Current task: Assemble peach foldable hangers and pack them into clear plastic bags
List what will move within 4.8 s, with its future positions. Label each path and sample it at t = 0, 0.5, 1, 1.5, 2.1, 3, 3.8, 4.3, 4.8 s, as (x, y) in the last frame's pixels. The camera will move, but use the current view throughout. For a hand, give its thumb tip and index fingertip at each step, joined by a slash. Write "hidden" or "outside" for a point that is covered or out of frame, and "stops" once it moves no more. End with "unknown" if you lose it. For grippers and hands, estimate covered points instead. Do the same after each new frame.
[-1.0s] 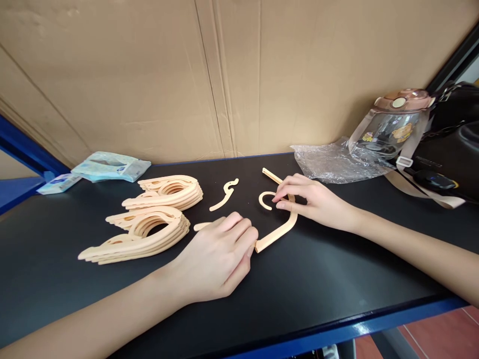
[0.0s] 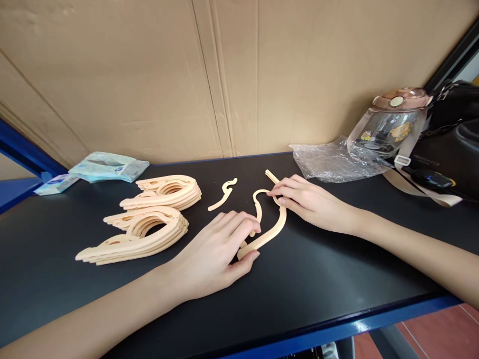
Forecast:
peach foldable hanger: (279, 214) (274, 213) (266, 232) (255, 231) (245, 215) (242, 210) (237, 225) (237, 223) (238, 210)
small peach hanger clip: (225, 194) (225, 194) (225, 194) (225, 194) (225, 194) (225, 194) (232, 194) (273, 185) (277, 210)
left hand: (252, 248)/(258, 240) (232, 238)/(256, 237) (228, 230)/(242, 232) (241, 234)/(253, 225) (252, 243)/(263, 242) (246, 237)/(257, 232) (226, 215)/(224, 210) (241, 229)/(256, 215) (238, 246)/(268, 241)
right hand: (280, 201)/(266, 198) (280, 202)/(266, 199) (277, 221)/(273, 225) (274, 261)/(274, 259) (271, 235)/(259, 227) (271, 222)/(261, 208) (271, 227)/(261, 215) (272, 231)/(253, 189) (275, 215)/(265, 209)

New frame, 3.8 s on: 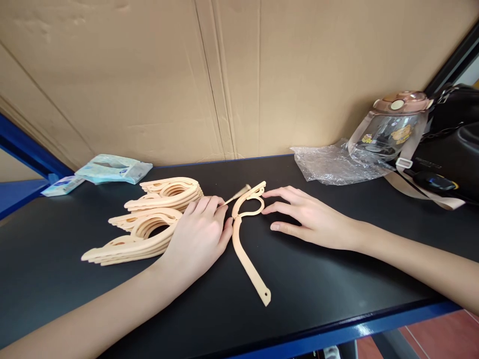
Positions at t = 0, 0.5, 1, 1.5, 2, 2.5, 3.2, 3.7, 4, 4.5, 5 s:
peach foldable hanger: (239, 227) (239, 225) (241, 212) (238, 218) (223, 225) (221, 222) (221, 222) (223, 224) (230, 228) (224, 226) (222, 224)
small peach hanger clip: (234, 196) (275, 188) (279, 212) (282, 207) (280, 222) (277, 231) (273, 234) (279, 246) (281, 251) (281, 246) (281, 240)
left hand: (228, 217)/(226, 212) (243, 231)/(258, 217) (240, 248)/(270, 243) (262, 269)/(269, 268) (256, 260)/(266, 258) (256, 248)/(255, 251) (255, 246)/(255, 249) (260, 256)/(260, 253) (265, 258)/(264, 254) (258, 251)/(262, 245) (256, 245)/(260, 239)
right hand: (273, 229)/(263, 217) (274, 233)/(256, 191) (277, 217)/(267, 211) (281, 218)/(273, 207) (279, 229)/(276, 226) (281, 234)/(289, 244) (276, 239)/(287, 250) (269, 271)/(283, 258) (267, 268)/(281, 259) (272, 267)/(291, 256) (269, 266)/(294, 250)

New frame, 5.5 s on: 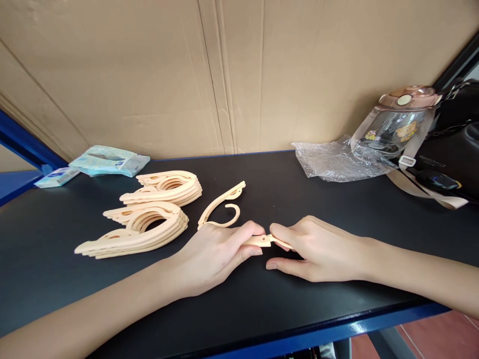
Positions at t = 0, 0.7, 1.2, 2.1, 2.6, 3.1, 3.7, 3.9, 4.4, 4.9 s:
peach foldable hanger: (222, 218) (223, 220) (226, 223) (242, 229) (239, 229) (243, 233) (244, 235) (244, 237) (243, 225) (253, 220)
small peach hanger clip: (280, 242) (280, 246) (282, 257) (292, 229) (275, 218) (262, 210) (262, 213) (263, 222) (254, 229) hidden
left hand: (257, 244)/(259, 240) (259, 247)/(259, 249) (264, 254)/(259, 260) (237, 217)/(247, 195) (237, 215)/(251, 211) (238, 217)/(247, 212) (240, 213)/(245, 205) (240, 212)/(243, 201) (230, 201)/(240, 193) (233, 211)/(244, 199)
right hand: (271, 263)/(289, 254) (274, 262)/(283, 257) (273, 264)/(282, 258) (278, 233)/(287, 235) (283, 222)/(280, 225) (292, 224)/(279, 233) (277, 251)/(268, 224) (280, 250)/(268, 231) (289, 239)/(267, 239) (291, 215)/(271, 216)

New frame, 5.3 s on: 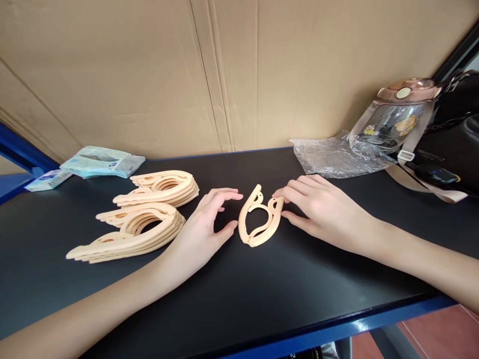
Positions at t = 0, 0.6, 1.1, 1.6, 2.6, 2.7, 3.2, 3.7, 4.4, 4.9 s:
peach foldable hanger: (259, 219) (258, 220) (253, 219) (252, 219) (255, 228) (255, 227) (161, 189) (147, 204) (129, 222) (126, 224)
left hand: (236, 218)/(245, 200) (257, 239)/(243, 196) (261, 246)/(240, 195) (243, 228)/(241, 196) (261, 251)/(255, 213) (261, 250)/(254, 212) (187, 205)/(176, 176) unknown
right hand: (286, 208)/(277, 203) (280, 209)/(272, 207) (271, 240)/(256, 208) (285, 216)/(259, 197) (273, 243)/(256, 200) (274, 236)/(258, 197) (279, 198)/(273, 195) (277, 203)/(272, 202) (277, 206)/(273, 206) (277, 207)/(273, 207)

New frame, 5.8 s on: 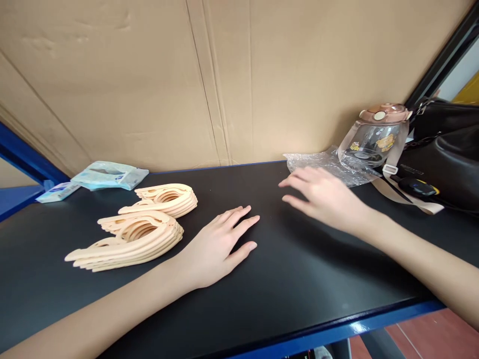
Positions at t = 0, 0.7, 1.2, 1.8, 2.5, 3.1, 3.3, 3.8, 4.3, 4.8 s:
clear plastic bag: (326, 165) (305, 166) (271, 206) (269, 233) (269, 244) (272, 256) stops
left hand: (253, 243)/(258, 219) (248, 239)/(251, 208) (216, 215)/(234, 204) (218, 223)/(231, 202) (227, 249)/(229, 210) (228, 250)/(224, 208) (228, 252)/(223, 211) (229, 254)/(223, 212) (234, 250)/(223, 214) (233, 251)/(223, 213)
right hand: (287, 197)/(284, 190) (318, 166)/(319, 176) (281, 252)/(289, 265) (283, 210)/(276, 211) (276, 240)/(254, 217) (271, 292)/(240, 230) unknown

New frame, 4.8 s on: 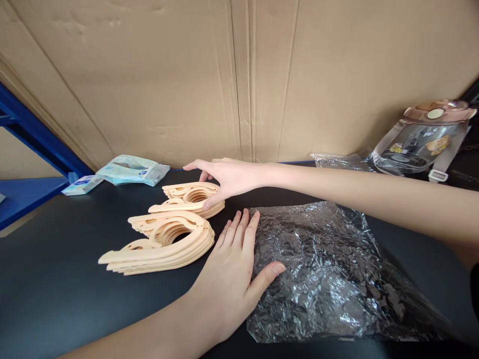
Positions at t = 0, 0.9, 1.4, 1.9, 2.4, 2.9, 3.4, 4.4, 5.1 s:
clear plastic bag: (326, 274) (326, 274) (326, 274) (330, 275) (329, 275) (328, 275) (329, 273) (333, 278) (337, 276)
peach foldable hanger: (191, 195) (399, 178) (355, 210) (322, 234) (302, 229) (286, 229) (287, 230) (289, 233) (292, 233)
left hand: (279, 261)/(259, 216) (282, 260)/(259, 216) (281, 259)/(256, 214) (282, 260)/(257, 214) (276, 258)/(258, 215) (279, 258)/(258, 214) (272, 243)/(254, 211) (279, 252)/(260, 214) (279, 248)/(260, 214)
right hand: (203, 210)/(183, 170) (403, 188)/(399, 145) unknown

